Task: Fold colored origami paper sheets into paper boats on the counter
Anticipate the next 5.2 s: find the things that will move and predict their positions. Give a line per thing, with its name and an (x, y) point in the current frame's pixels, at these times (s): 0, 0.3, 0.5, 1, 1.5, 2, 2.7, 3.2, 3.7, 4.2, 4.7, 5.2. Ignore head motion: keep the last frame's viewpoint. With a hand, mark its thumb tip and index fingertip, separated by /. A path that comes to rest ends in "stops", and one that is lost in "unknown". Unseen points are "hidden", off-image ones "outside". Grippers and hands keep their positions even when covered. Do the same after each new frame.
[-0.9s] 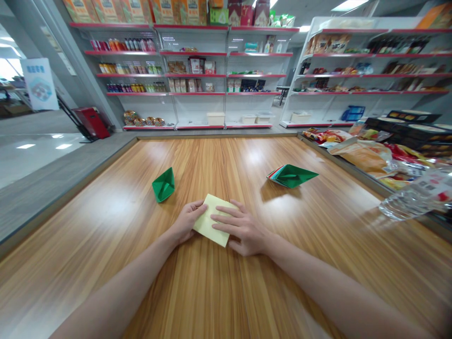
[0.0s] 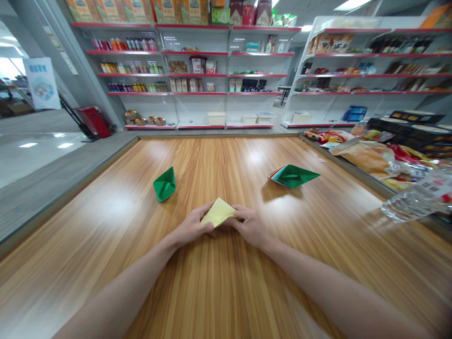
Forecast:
yellow origami paper boat: (218, 212) (220, 205) (218, 202) (222, 205) (227, 207) (226, 212) (223, 208) (225, 216) (224, 220) (224, 224) (223, 233) (214, 221)
left hand: (220, 226)/(224, 202) (218, 215)/(220, 220) (213, 209)/(219, 211) (217, 211)/(221, 208) (224, 222)/(222, 196) (225, 228)/(226, 201) (212, 215)/(221, 210) (216, 220)/(227, 222) (221, 221)/(224, 217) (223, 221)/(226, 221) (225, 224)/(227, 225) (202, 198)/(204, 202)
right hand: (226, 219)/(223, 221) (230, 211)/(229, 218) (233, 207)/(230, 214) (235, 206)/(237, 200) (229, 213)/(226, 204) (228, 223)/(223, 207) (236, 213)/(228, 206) (230, 214)/(235, 201) (228, 220)/(224, 214) (228, 222)/(225, 217) (229, 223)/(223, 222) (235, 214)/(231, 213)

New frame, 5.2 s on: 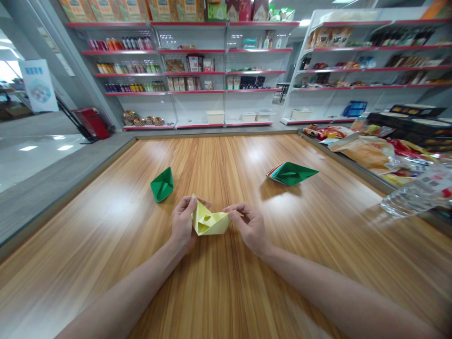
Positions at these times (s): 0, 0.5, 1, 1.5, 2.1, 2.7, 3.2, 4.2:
yellow origami paper boat: (210, 221) (211, 226) (215, 238) (220, 237) (204, 227) (204, 229) (202, 245) (210, 246)
left hand: (197, 198)/(199, 202) (205, 208)/(209, 207) (222, 226)/(222, 222) (220, 222)/(220, 223) (191, 199)/(191, 202) (187, 207)/(199, 217) (198, 206)/(199, 225) (209, 208)/(209, 222)
right hand: (230, 213)/(227, 213) (211, 244)/(209, 224) (224, 236)/(221, 241) (222, 227)/(221, 227) (216, 237)/(222, 241) (212, 254)/(212, 260) (203, 267)/(204, 247) (290, 182)/(284, 177)

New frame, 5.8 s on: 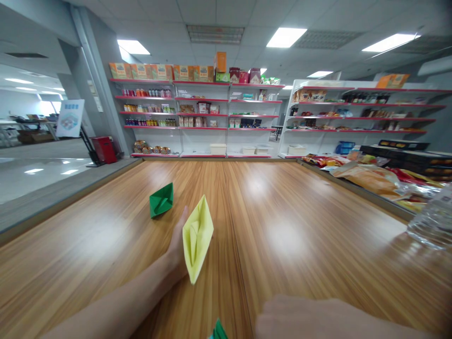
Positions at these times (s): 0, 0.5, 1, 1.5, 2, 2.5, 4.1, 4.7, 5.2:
yellow origami paper boat: (198, 237) (198, 237) (202, 235) (207, 240) (207, 244) (220, 269) hidden (313, 201) (313, 201)
green origami paper boat: (162, 201) (162, 201) (162, 201) (162, 201) (162, 201) (162, 201) (172, 203) (232, 250) (224, 246)
stack of multicolored paper boats: hidden (242, 249) (237, 243) (239, 245) (240, 243) (243, 263) (285, 195) stops
left hand: (199, 210)/(210, 221) (203, 207)/(213, 213) (207, 201)/(206, 203) (208, 201)/(209, 201) (213, 203)/(214, 203) (218, 222)/(223, 227) (168, 210)/(166, 195) (227, 231)/(237, 226) (219, 221)/(232, 231)

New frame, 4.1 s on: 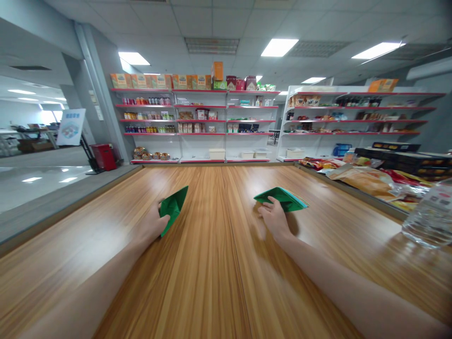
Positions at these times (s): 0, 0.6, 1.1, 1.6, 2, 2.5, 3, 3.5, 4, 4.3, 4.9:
green origami paper boat: (172, 208) (230, 253) (222, 249) (231, 266) (228, 268) (219, 266) (218, 264) (212, 257) (216, 249) (218, 263) (218, 260)
left hand: (168, 215)/(166, 201) (225, 235)/(234, 229) (217, 225)/(230, 234) (225, 239)/(230, 239) (223, 237)/(236, 238) (222, 234)/(240, 251) (222, 229)/(237, 253) (218, 226)/(233, 250) (215, 224)/(224, 236) (224, 230)/(231, 239) (217, 226)/(236, 239)
right hand: (261, 208)/(269, 197) (232, 229)/(232, 213) (233, 234)/(228, 222) (235, 228)/(232, 233) (239, 225)/(236, 232) (242, 223)/(238, 230) (238, 232)/(235, 235) (230, 238)/(227, 239) (225, 242)/(230, 246) (222, 256)/(229, 256) (226, 250)/(225, 249)

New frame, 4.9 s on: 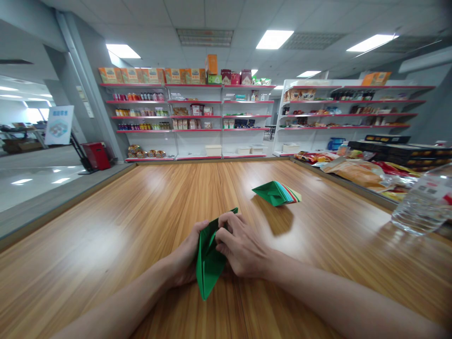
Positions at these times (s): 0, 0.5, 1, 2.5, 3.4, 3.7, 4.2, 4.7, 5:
green origami paper boat: (210, 256) (205, 240) (215, 239) (214, 227) (220, 246) (224, 257) (235, 251) (224, 257) (220, 252)
left hand: (210, 222)/(230, 234) (202, 216)/(215, 227) (213, 223)/(219, 216) unknown
right hand: (220, 245)/(219, 244) (222, 242)/(220, 243) (223, 231)/(230, 245) (222, 235)/(228, 247) (228, 224)/(227, 215) (230, 216)/(230, 228) (237, 217)/(238, 226) (236, 210)/(239, 220) (220, 237)/(224, 241)

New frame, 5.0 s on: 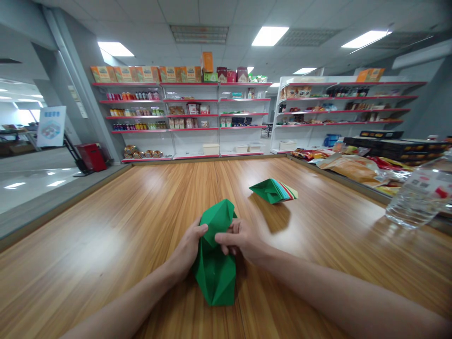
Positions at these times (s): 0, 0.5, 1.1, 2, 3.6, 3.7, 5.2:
green origami paper boat: (216, 252) (212, 245) (215, 236) (208, 227) (206, 222) (205, 222) (215, 259)
left hand: (210, 224)/(221, 221) (207, 219)/(213, 220) (218, 234)/(215, 214) unknown
right hand: (215, 237)/(220, 241) (214, 233)/(214, 233) (220, 249)/(211, 236) (222, 215)/(219, 215) (214, 250)/(209, 231) (218, 233)/(214, 231) (222, 238)/(226, 217)

